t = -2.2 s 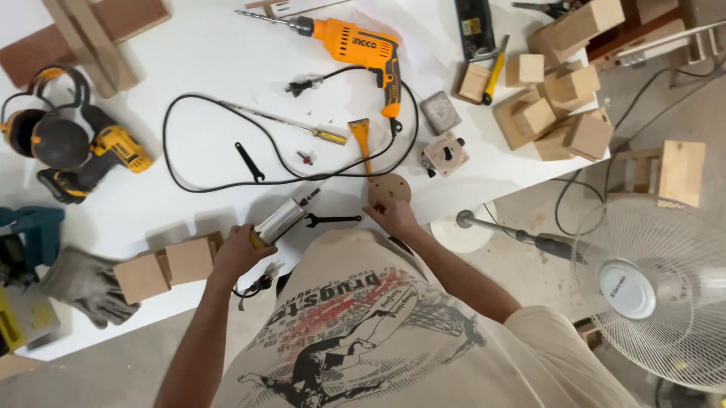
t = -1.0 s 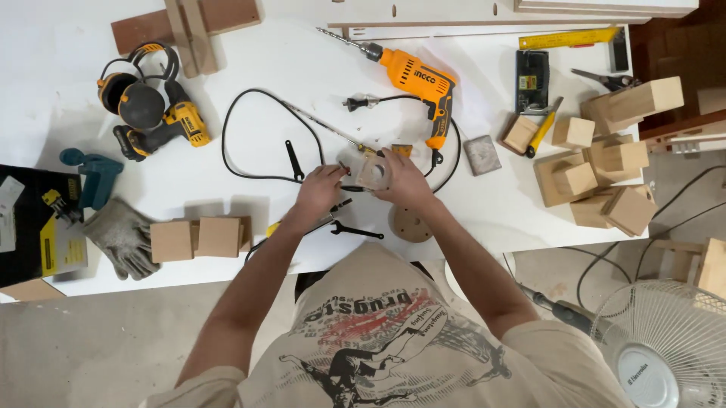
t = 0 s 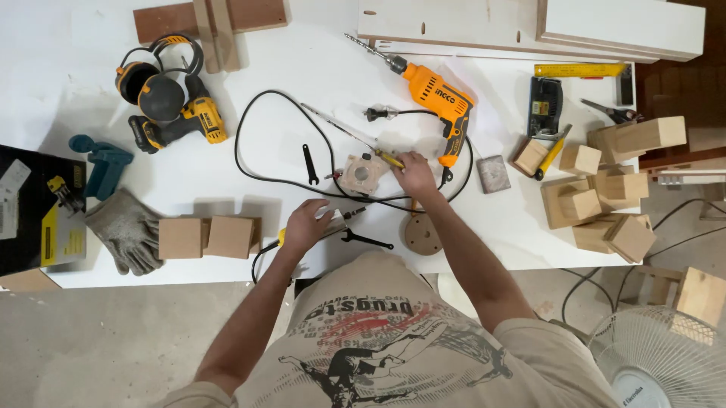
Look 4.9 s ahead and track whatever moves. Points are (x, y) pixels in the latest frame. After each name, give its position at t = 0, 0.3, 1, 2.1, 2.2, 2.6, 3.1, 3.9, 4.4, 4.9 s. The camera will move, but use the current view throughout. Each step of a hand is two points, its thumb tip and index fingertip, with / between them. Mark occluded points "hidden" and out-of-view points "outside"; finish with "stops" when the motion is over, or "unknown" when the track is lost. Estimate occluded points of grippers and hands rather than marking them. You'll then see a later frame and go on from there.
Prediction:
yellow and black cordless drill: (191, 120) (191, 120) (207, 128) (377, 162) (375, 159) (374, 151) (355, 140) (354, 143) (364, 141) (399, 177)
left hand: (331, 214)/(327, 202) (250, 162)/(246, 153) (204, 152)/(192, 141) (350, 171)/(349, 152) (350, 171)/(350, 152) (355, 172)/(353, 155) (354, 170)/(353, 156) (355, 171)/(352, 155) (351, 162)/(347, 147) (371, 200)/(371, 163)
right hand: (393, 168)/(397, 158) (394, 170)/(397, 165) (414, 163)/(419, 174) (360, 180)/(390, 176) (364, 175)/(389, 174) (367, 172)/(392, 167) (353, 163)/(377, 152) (356, 162)/(376, 161) (365, 164)/(388, 158) (392, 195)/(418, 193)

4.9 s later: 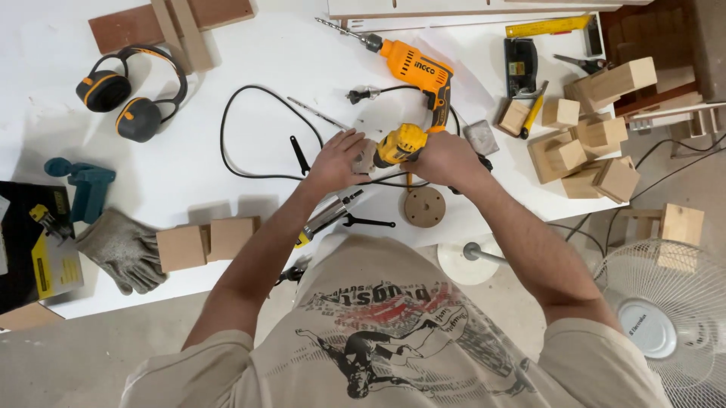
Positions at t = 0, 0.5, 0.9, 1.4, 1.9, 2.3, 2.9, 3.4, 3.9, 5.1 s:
yellow and black cordless drill: (405, 145) (400, 151) (401, 147) (404, 146) (405, 147) (402, 152) (401, 154) (403, 152) (464, 173) (497, 190)
left hand: (373, 178)/(368, 141) (368, 174)/(367, 147) (371, 179)/(369, 147) (370, 178)/(369, 147) (374, 177)/(370, 146) (378, 173)/(371, 145) (373, 176)/(370, 144) (368, 171)/(371, 143) (376, 171)/(376, 163) (320, 130)/(311, 94)
right hand: (401, 164)/(425, 159) (394, 171)/(417, 165) (393, 168)/(419, 162) (397, 166)/(420, 162) (396, 167)/(418, 160) (398, 168)/(417, 168) (401, 166)/(418, 170) (402, 169)/(422, 169) (447, 180)/(459, 175) (487, 208)/(507, 201)

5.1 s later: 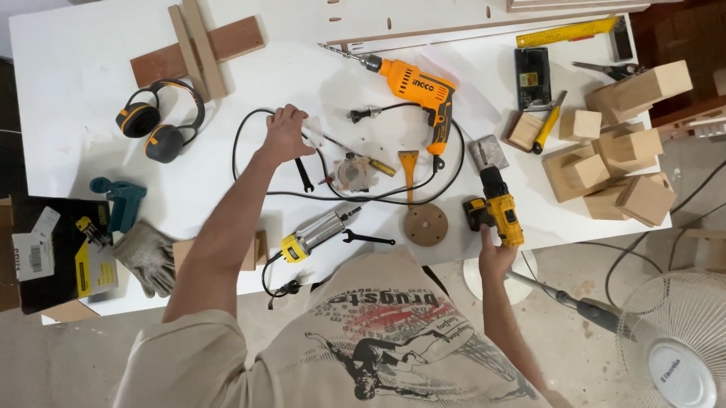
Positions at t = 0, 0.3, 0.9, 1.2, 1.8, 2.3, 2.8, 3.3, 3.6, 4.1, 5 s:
silver and yellow trim router motor: (314, 233) (314, 233) (314, 233) (314, 233) (314, 233) (314, 233) (314, 233) (314, 233) (314, 233) (314, 233) (313, 212)
clear plastic router base: (353, 175) (353, 175) (353, 175) (351, 176) (368, 185) (336, 369) outside outside (349, 377) (336, 285) (351, 158)
yellow and black cordless drill: (497, 211) (493, 196) stops
left hand: (312, 153)/(305, 120) (322, 134)/(315, 103) (340, 132)/(331, 117) (356, 197)/(339, 158) (374, 200)/(356, 172) (328, 374)/(337, 367) outside outside (360, 397)/(328, 375) (344, 297)/(321, 269) (320, 220)/(319, 203)
right hand: (481, 230)/(503, 223) (474, 259)/(491, 252) (465, 292)/(464, 290) (455, 276)/(457, 271) (419, 240)/(414, 228) (358, 388)/(354, 349) outside outside (345, 379)/(351, 368) (343, 290)/(343, 271) (372, 162)/(376, 156)

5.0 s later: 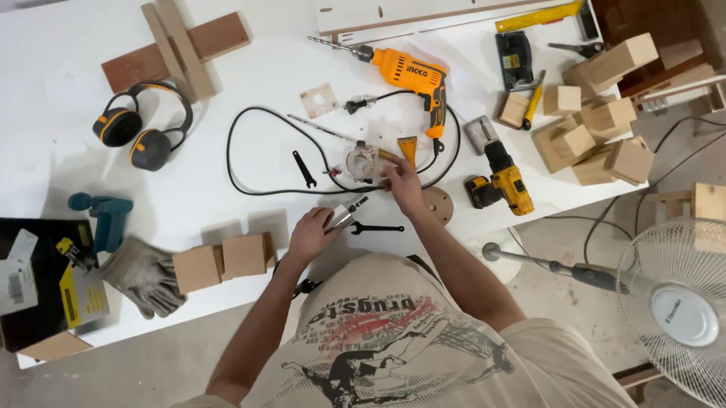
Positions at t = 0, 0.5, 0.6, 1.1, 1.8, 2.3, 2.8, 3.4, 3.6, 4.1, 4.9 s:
silver and yellow trim router motor: (330, 222) (331, 223) (330, 225) (321, 234) stops
round wooden disc with holes: (433, 206) (429, 209) (428, 208) (391, 219) (361, 219) (360, 204) (360, 212) (360, 213) (359, 218) (359, 182) (360, 164)
left hand: (337, 230)/(333, 213) (348, 219)/(345, 209) (350, 222)/(348, 212) (373, 231)/(370, 213) (340, 223)/(341, 210) (339, 204)/(342, 192) (348, 209)/(345, 197) (341, 213)/(340, 202) (342, 219)/(342, 209) (341, 183)/(337, 174) (343, 163)/(339, 158)
right hand: (386, 165)/(388, 160) (417, 229)/(451, 192) (418, 228)/(448, 192) (381, 249)/(410, 196) (382, 227)/(380, 213) (379, 210)/(379, 203) (379, 219)/(379, 204) (381, 216)/(381, 204) (380, 222)/(383, 211) (379, 183)/(382, 175) (376, 163)/(381, 157)

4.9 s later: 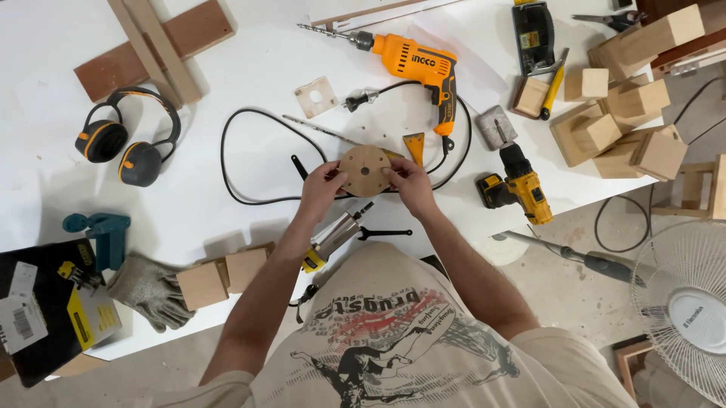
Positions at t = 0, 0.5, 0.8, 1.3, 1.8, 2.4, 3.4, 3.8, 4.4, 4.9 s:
long screwdriver with yellow handle: (343, 137) (343, 137) (343, 137) (343, 137) (343, 137) (343, 137) (343, 137) (343, 137) (345, 137) (455, 137)
left hand: (347, 174)/(343, 165) (333, 172)/(329, 166) (309, 184)/(308, 181) (322, 177)/(320, 173) (337, 183)/(335, 173) (327, 156)/(325, 153) (345, 136)/(343, 133) (311, 210)/(311, 206) (314, 228)/(324, 227) (327, 205)/(332, 198)
right hand: (383, 171)/(389, 162) (406, 157)/(404, 159) (436, 186)/(434, 191) (445, 211)/(445, 214) (399, 150)/(400, 143) (389, 132)/(390, 129) (404, 166)/(402, 159) (382, 161)/(382, 160) (395, 161)/(394, 147) (523, 149)/(521, 141)

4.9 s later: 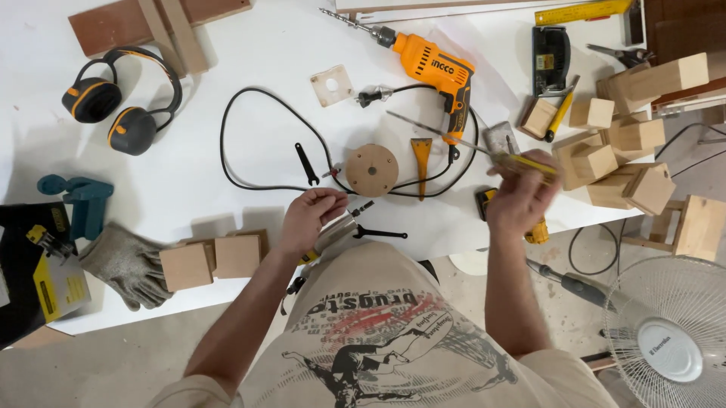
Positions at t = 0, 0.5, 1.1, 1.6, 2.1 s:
long screwdriver with yellow handle: (476, 148) (465, 201) (459, 206) (399, 202) (339, 188)
left hand: (331, 199)/(337, 193) (328, 188)/(335, 181) (324, 182)/(333, 178) (301, 157)/(305, 154) (343, 182)/(359, 194)
right hand: (539, 169)/(538, 161) (560, 213)/(550, 205) (554, 233)/(545, 220) (442, 232)/(444, 217) (381, 219)/(379, 216)

